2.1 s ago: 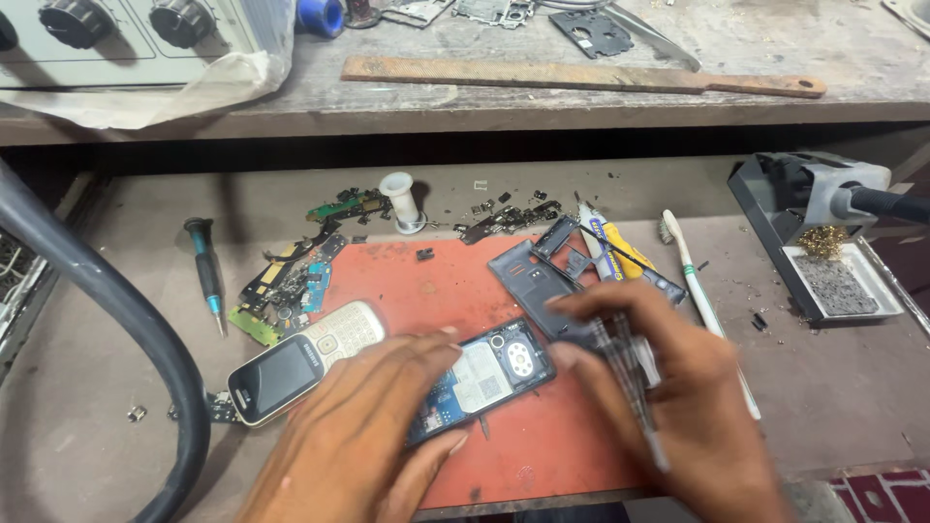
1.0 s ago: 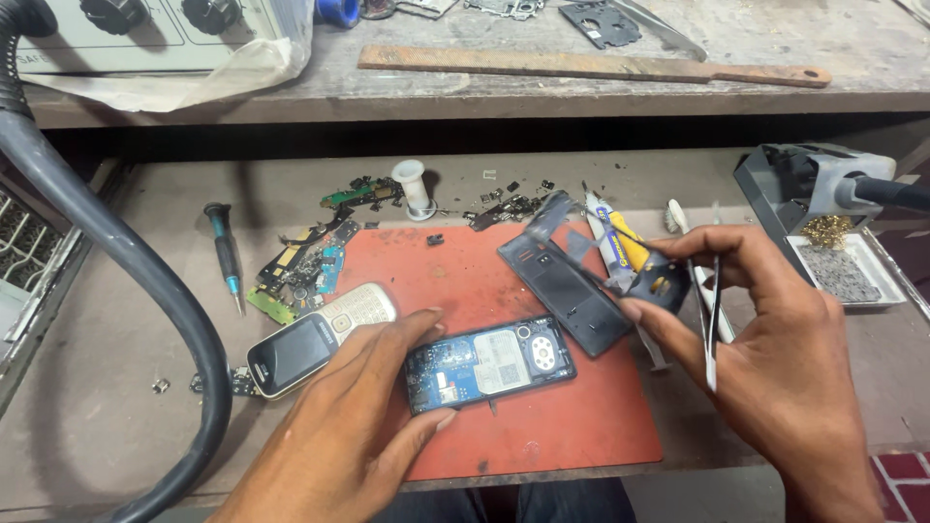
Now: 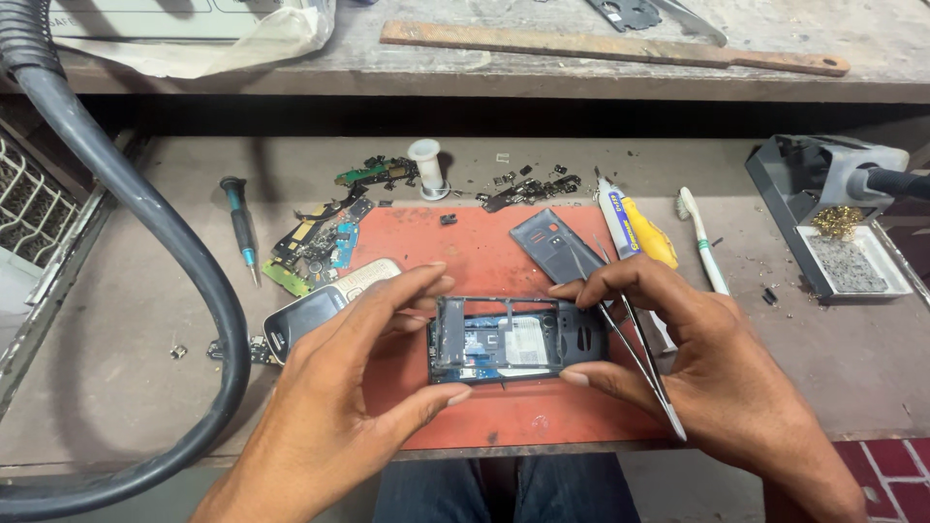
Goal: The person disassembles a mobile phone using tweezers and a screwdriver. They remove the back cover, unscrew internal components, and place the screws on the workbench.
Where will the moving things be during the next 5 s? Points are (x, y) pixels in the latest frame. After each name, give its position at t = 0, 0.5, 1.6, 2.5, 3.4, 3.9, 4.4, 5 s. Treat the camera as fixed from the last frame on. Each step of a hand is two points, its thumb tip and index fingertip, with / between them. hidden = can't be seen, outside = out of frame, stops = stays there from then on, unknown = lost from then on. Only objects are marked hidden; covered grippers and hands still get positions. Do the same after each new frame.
black phone body with blue circuit board: (506, 349) (506, 348) (510, 345) (509, 345) (512, 345) (516, 344) (507, 320) (510, 300)
black phone inner frame: (520, 334) (524, 332) (516, 344) (516, 344) (520, 344) (528, 343) (514, 319) (517, 299)
metal tweezers: (639, 356) (676, 354) (644, 353) (640, 356) (631, 360) (622, 359) (669, 330) (676, 298)
left hand: (463, 402)/(436, 264) (459, 381)/(421, 253) (434, 398)/(403, 258) (441, 408)/(419, 271) (496, 389)/(498, 303) (497, 394)/(516, 324) (496, 368)/(465, 267) (490, 353)/(460, 247)
right hand: (568, 380)/(584, 304) (604, 369)/(607, 293) (595, 371)/(593, 312) (591, 369)/(590, 307) (580, 350)/(589, 309) (579, 349)/(586, 311) (611, 290)/(613, 267) (592, 256)/(557, 259)

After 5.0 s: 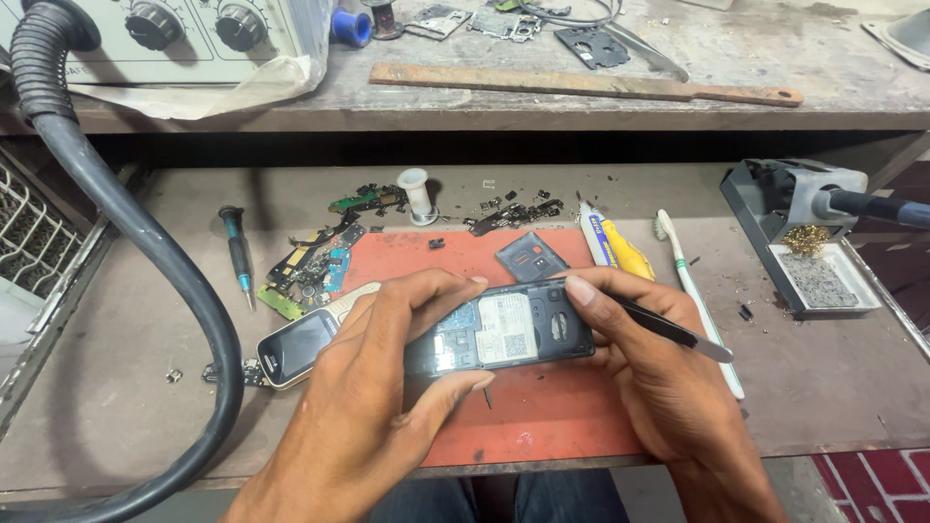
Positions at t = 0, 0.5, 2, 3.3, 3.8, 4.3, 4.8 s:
black phone body with blue circuit board: (501, 330) (502, 342) (513, 327) (502, 324) (509, 319) (512, 330) (521, 316)
metal tweezers: (666, 327) (667, 333) (673, 333) (659, 339) (661, 344) (671, 360) (679, 343)
left hand: (481, 382)/(452, 279) (487, 396)/(471, 287) (440, 314)/(478, 313) (415, 301)/(474, 305) (488, 357)/(496, 312) (491, 348)/(491, 317) (486, 358)/(468, 318)
right hand: (583, 286)/(550, 288) (574, 297)/(549, 298) (587, 299)/(568, 285) (561, 335)/(563, 292) (569, 331)/(570, 296) (568, 338)/(576, 311) (585, 324)/(585, 290)

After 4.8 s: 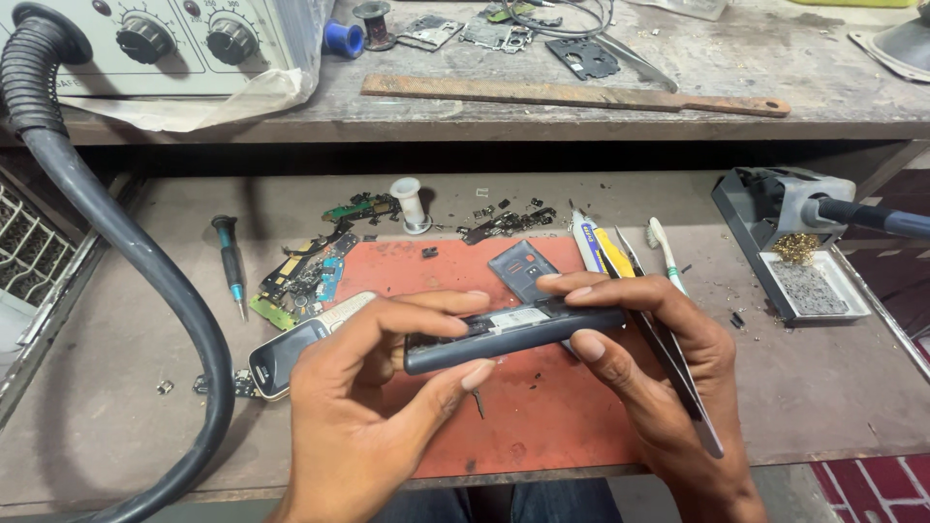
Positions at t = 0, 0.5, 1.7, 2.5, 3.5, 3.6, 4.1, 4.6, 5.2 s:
black phone body with blue circuit board: (511, 328) (504, 340) (519, 354) (519, 361) (516, 349) (517, 350) (507, 351) (461, 330) (469, 338)
black phone inner frame: (514, 333) (508, 345) (527, 359) (526, 365) (520, 346) (521, 347) (513, 349) (467, 326) (470, 332)
metal tweezers: (671, 356) (661, 363) (644, 386) (641, 397) (682, 364) (683, 360) (650, 333) (691, 337) (762, 318)
left hand: (477, 370)/(459, 331) (451, 391)/(444, 365) (513, 393)/(503, 351) (508, 399)/(498, 368) (458, 364)/(467, 314) (455, 367)/(468, 322) (446, 350)/(457, 313) (423, 370)/(427, 333) (488, 404)/(467, 357)
right hand: (577, 336)/(578, 301) (559, 374)/(559, 320) (541, 389)/(546, 332) (536, 397)/(551, 324) (585, 344)/(591, 270) (588, 343)/(588, 270) (577, 312)/(576, 255) (630, 276)/(588, 253) (862, 265)/(663, 273)

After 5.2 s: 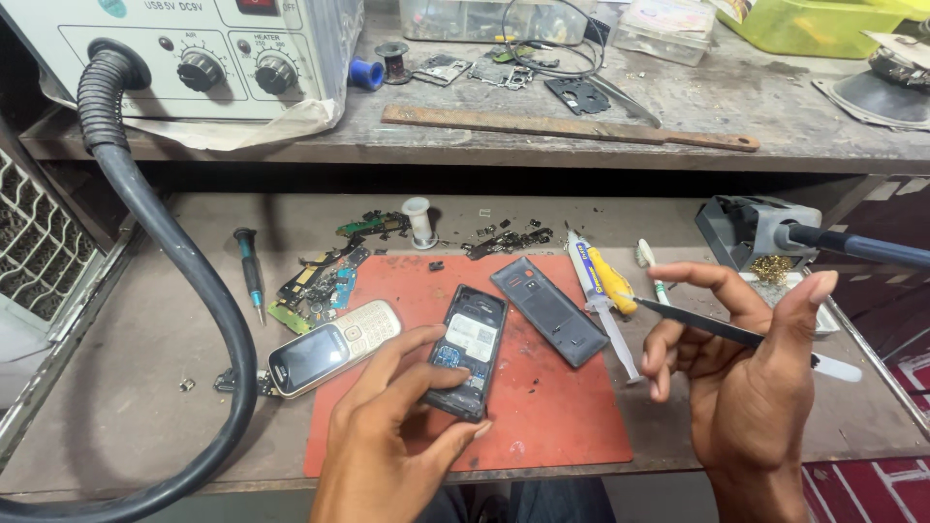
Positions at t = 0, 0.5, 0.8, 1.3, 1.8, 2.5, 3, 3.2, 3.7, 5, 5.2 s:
black phone inner frame: (468, 346) (477, 335) (486, 339) stops
metal tweezers: (741, 336) (668, 349) (625, 378) (685, 347) (677, 329) (679, 366) stops
yellow screwdriver: (610, 280) (610, 280) (610, 280) (610, 280) (610, 280) (610, 280) (647, 260) (687, 242) (723, 254) (690, 265) (690, 266)
left hand: (483, 419)/(463, 373) (484, 422)/(466, 364) (499, 413)/(480, 359) (507, 393)/(494, 351) (497, 385)/(487, 349) (479, 368)/(482, 338) (491, 383)/(483, 342) (492, 380)/(483, 338) (484, 357)/(477, 316) (513, 335)/(509, 291) (546, 357)/(544, 287)
right hand: (835, 290)/(652, 295) (611, 347)/(606, 297) (616, 352)/(588, 320) (661, 327)/(671, 294) (638, 336)/(646, 303) (621, 314)/(647, 289) (652, 279)/(672, 265) (702, 252)/(711, 248) (735, 230)/(707, 226) (668, 265)/(666, 252) (670, 264)/(668, 255)

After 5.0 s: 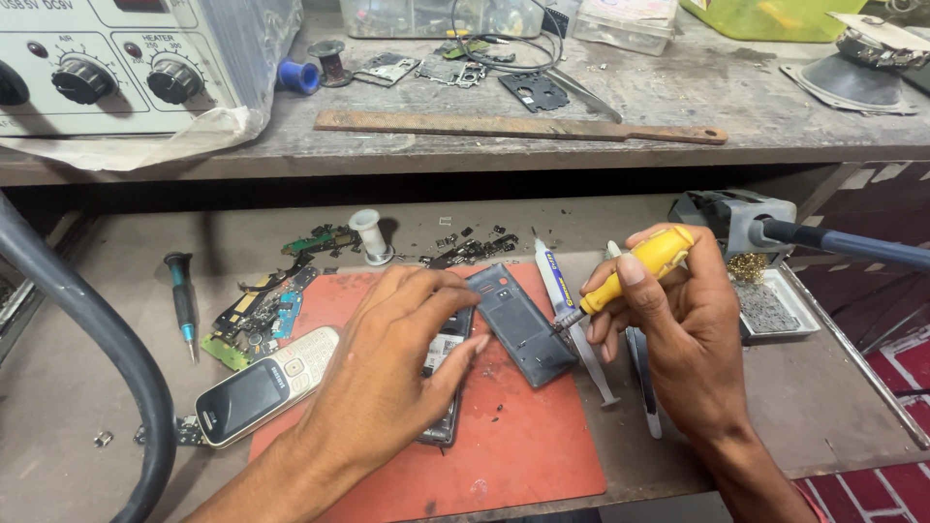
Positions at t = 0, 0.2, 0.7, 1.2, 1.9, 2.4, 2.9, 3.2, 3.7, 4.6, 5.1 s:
yellow screwdriver: (631, 273) (631, 274) (618, 273) (634, 267) (631, 266) (619, 272) (610, 302) (609, 301) (617, 296) (603, 290) (604, 292)
left hand: (477, 345)/(471, 299) (513, 367)/(507, 292) (552, 358)/(554, 312) (537, 349)/(541, 317) (393, 307)/(423, 277) (424, 310)/(432, 284) (477, 342)/(482, 319) (473, 340)/(481, 317) (499, 369)/(508, 328) (472, 307)/(492, 322) (472, 302)/(490, 327)
right hand: (635, 262)/(633, 249) (637, 261)/(635, 251) (636, 258)/(624, 240) (658, 251)/(648, 227) (628, 257)/(644, 194) (624, 268)/(627, 221) (611, 291)/(615, 272) (611, 292)/(615, 274) (640, 291)/(635, 260) (629, 292)/(634, 256) (631, 294)/(639, 258)

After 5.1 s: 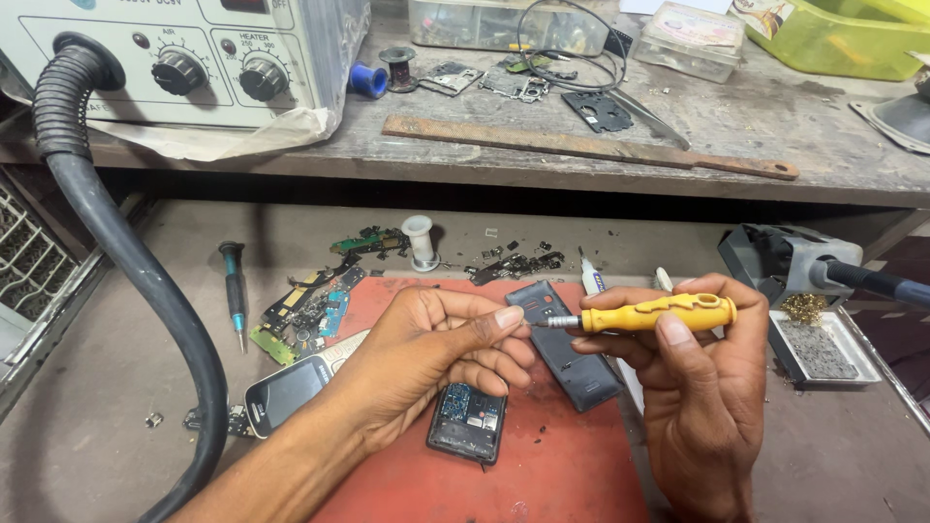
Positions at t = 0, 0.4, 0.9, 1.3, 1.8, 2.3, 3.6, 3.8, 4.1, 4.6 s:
black phone body with blue circuit board: (469, 411) (469, 411) (469, 411) (469, 411) (476, 386) (485, 400) (484, 402) (484, 404) (486, 402) (489, 397)
black phone inner frame: (468, 421) (468, 421) (468, 421) (468, 421) (479, 384) (490, 397) (490, 397) (490, 397) (493, 394) (494, 389)
yellow screwdriver: (647, 315) (643, 318) (642, 320) (648, 316) (621, 330) (599, 350) (569, 353) (568, 353) (554, 346) (557, 345)
left hand: (508, 313)/(523, 340) (506, 315)/(520, 343) (507, 312)/(519, 335) (489, 288)/(507, 304) (486, 348)/(469, 308) (511, 372)/(488, 328) (497, 367)/(494, 321) (489, 370)/(493, 328) (477, 390)/(487, 358) (488, 435)/(480, 392)
right hand: (674, 319)/(684, 283) (665, 326)/(679, 290) (657, 328)/(675, 294) (665, 320)/(682, 285) (626, 328)/(662, 249) (593, 358)/(626, 270) (591, 358)/(584, 290) (567, 354)/(572, 292) (572, 338)/(565, 291) (548, 343)/(560, 292)

